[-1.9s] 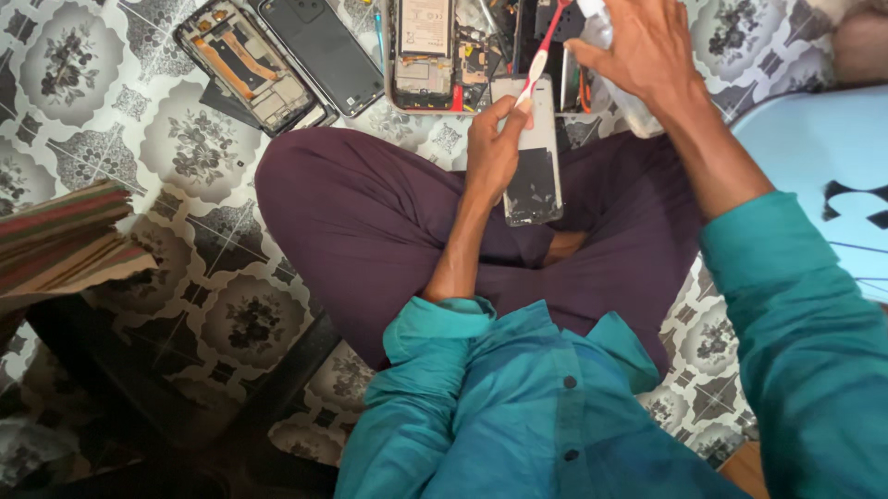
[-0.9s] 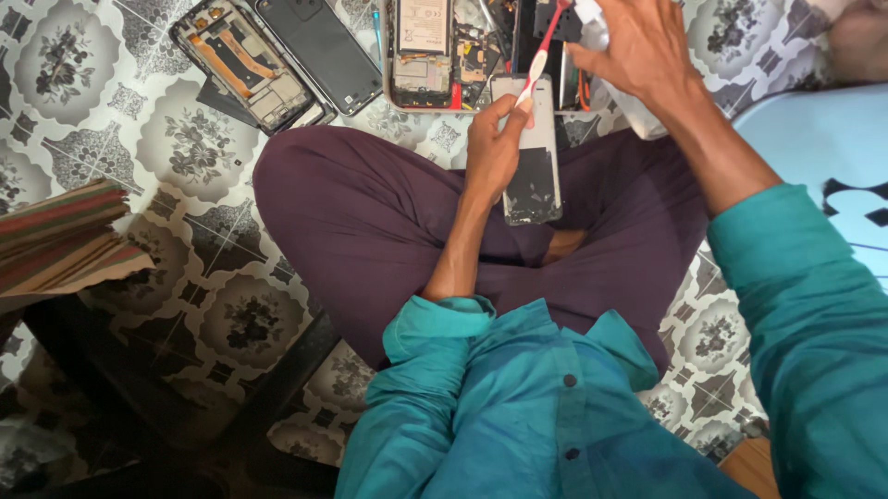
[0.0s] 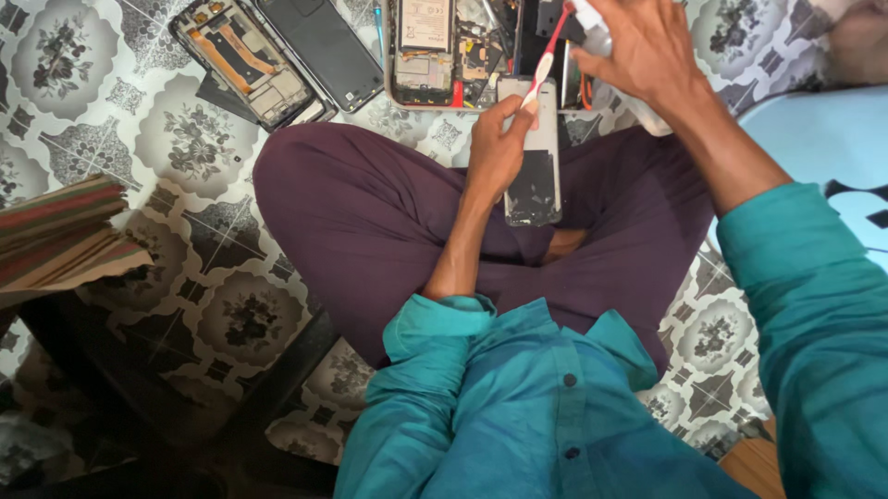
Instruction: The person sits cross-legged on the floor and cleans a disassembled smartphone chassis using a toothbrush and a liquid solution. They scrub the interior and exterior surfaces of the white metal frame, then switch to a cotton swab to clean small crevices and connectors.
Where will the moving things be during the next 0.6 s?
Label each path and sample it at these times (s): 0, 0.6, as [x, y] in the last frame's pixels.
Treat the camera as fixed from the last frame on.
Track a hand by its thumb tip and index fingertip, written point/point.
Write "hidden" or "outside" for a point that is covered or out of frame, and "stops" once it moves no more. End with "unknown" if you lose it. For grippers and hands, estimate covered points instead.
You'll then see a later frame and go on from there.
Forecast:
right hand: [581, 55]/[591, 3] [608, 33]/[625, 19]

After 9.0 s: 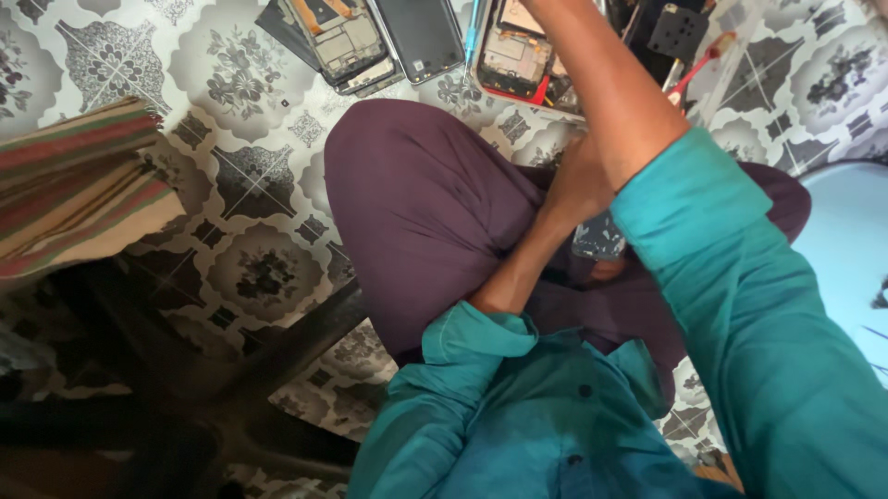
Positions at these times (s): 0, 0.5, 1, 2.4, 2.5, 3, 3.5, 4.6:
white and black phone panel: [599, 233] [598, 235] [624, 184] [622, 160] [620, 155] [635, 162] [627, 165] [620, 168]
pink and white toothbrush: [690, 75] [689, 81] [677, 85] [657, 215] [690, 201] [690, 191] [670, 201] [681, 182]
left hand: [646, 161]/[636, 137] [648, 158]/[642, 130] [637, 139]/[637, 136] [589, 106]/[618, 83] [583, 107]/[614, 90] [588, 109]/[646, 102] [597, 110]/[668, 118] [583, 114]/[657, 124]

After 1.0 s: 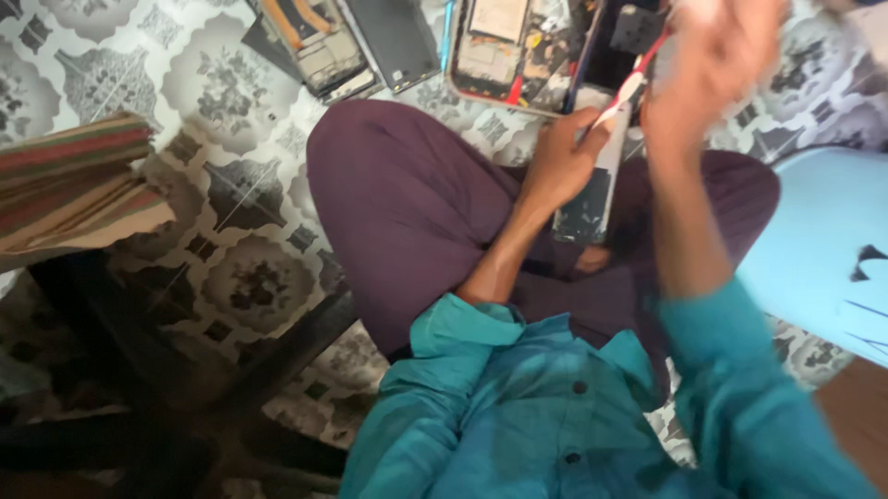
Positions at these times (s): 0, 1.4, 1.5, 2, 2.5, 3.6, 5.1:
white and black phone panel: [598, 172] [594, 150] [593, 146] [605, 149] [597, 151] stops
pink and white toothbrush: [637, 75] [629, 196] [659, 181] [658, 170] [638, 180] [647, 161] [596, 230]
left hand: [605, 128]/[606, 126] [556, 99]/[584, 78] [552, 102]/[581, 85] [555, 100]/[610, 92] [562, 100]/[630, 105] [550, 105]/[622, 112] [536, 101]/[630, 103]
right hand: [724, 35]/[712, 38] [649, 216]/[645, 199] [660, 213]/[659, 191] [656, 205]/[656, 183] [651, 211]/[656, 177] [647, 202]/[645, 176] [628, 256]/[620, 243]

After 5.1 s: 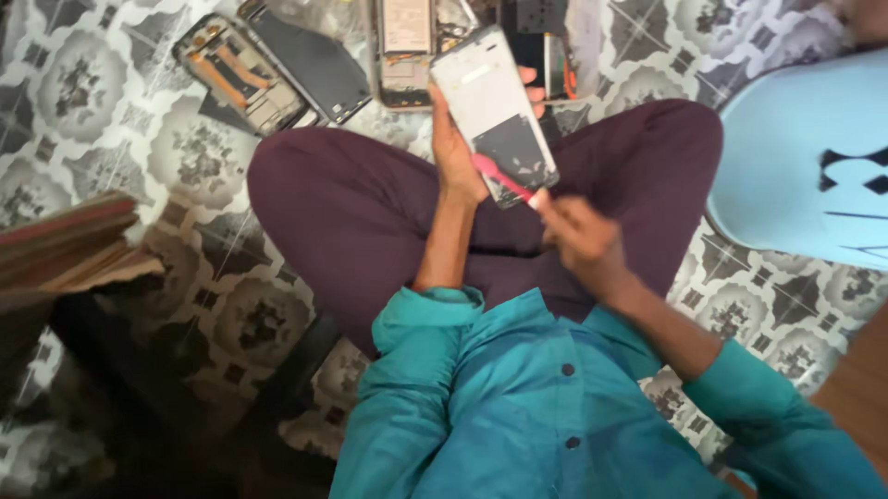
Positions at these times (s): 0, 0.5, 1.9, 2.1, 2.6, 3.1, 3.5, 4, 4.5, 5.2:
white and black phone panel: [494, 118] [500, 113] [475, 111] [470, 110] [460, 106] [465, 109] [461, 112] [460, 110] [484, 120] [494, 118]
pink and white toothbrush: [527, 194] [541, 192] [530, 219] [538, 222] [537, 223] [551, 216] [572, 196] [556, 186] [543, 144] [509, 137]
left hand: [425, 87]/[511, 67] [431, 85]/[514, 66] [410, 97]/[482, 64] [402, 101]/[469, 60] [394, 105]/[457, 64] [398, 102]/[461, 60] [397, 104]/[461, 66] [398, 100]/[467, 59] [418, 94]/[497, 66] [440, 97]/[517, 80]
right hand: [564, 212]/[551, 200] [566, 210]/[551, 185] [545, 245]/[538, 218] [557, 237]/[546, 226] [564, 240]/[554, 228] [570, 235]/[562, 212] [585, 224]/[576, 203] [568, 207]/[561, 178] [562, 174]/[555, 142] [539, 161]/[532, 129]

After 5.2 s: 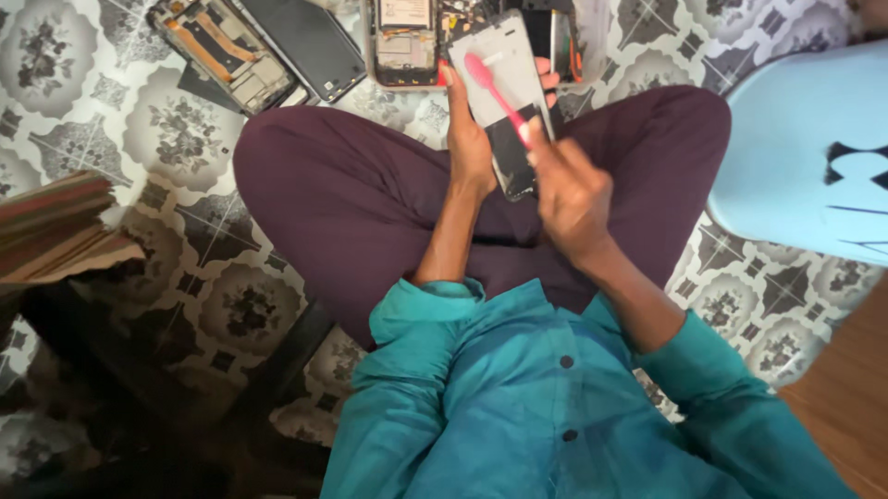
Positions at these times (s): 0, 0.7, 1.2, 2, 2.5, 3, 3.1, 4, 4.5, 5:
white and black phone panel: [502, 103] [527, 117] [533, 129] [541, 134] [535, 126] [537, 127] [534, 131] [530, 134] stops
pink and white toothbrush: [519, 123] [611, 72] [575, 73] [587, 77] [583, 102] [593, 117] [599, 101] [607, 126] [549, 212] [555, 194]
left hand: [447, 78]/[528, 63] [467, 73]/[550, 68] [472, 73]/[567, 84] [474, 76]/[573, 97] [461, 69]/[565, 93] [456, 72]/[567, 85] [455, 75]/[563, 92] [493, 74]/[563, 92] [491, 74]/[560, 90] [484, 75]/[552, 89]
right hand: [549, 150]/[544, 116] [622, 95]/[619, 67] [595, 90]/[597, 71] [607, 94]/[599, 80] [593, 127]/[587, 122] [612, 136]/[609, 139] [614, 133]/[611, 135] [617, 158]/[610, 152] [592, 212]/[573, 201] [586, 209]/[573, 200]

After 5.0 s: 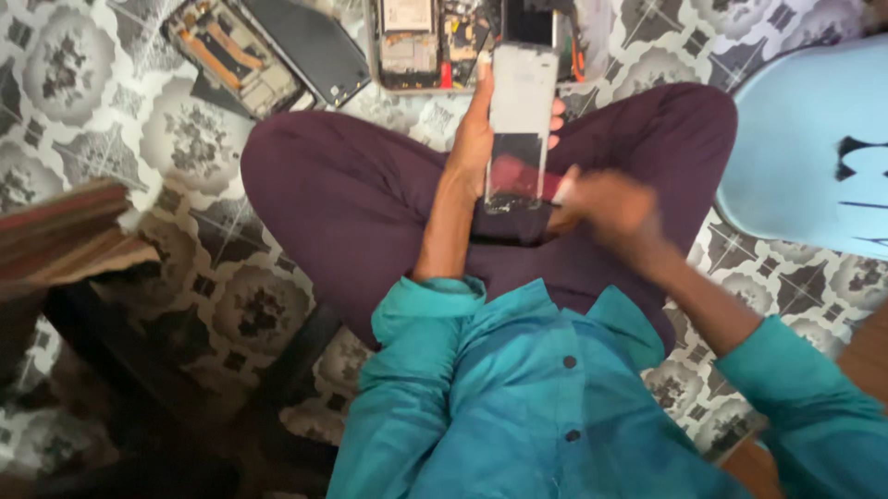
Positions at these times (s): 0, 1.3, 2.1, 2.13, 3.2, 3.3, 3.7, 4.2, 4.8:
white and black phone panel: [522, 126] [508, 109] [493, 97] [491, 95] [485, 99] [483, 96] [518, 107] [520, 114] [534, 129]
pink and white toothbrush: [554, 187] [537, 211] [543, 230] [547, 219] [562, 178] [571, 204] [564, 73] [575, 101] [577, 65]
left hand: [478, 67]/[549, 80] [453, 59]/[527, 63] [429, 67]/[503, 44] [427, 67]/[504, 45] [421, 72]/[498, 43] [422, 70]/[499, 41] [455, 67]/[529, 47] [466, 68]/[541, 58] [485, 69]/[562, 76]
right hand: [585, 202]/[572, 193] [543, 222]/[541, 200] [558, 240]/[554, 232] [557, 239]/[554, 231] [567, 194]/[569, 171] [573, 214]/[577, 193] [572, 109]/[574, 81] [585, 128]/[584, 107] [602, 77]/[605, 53]

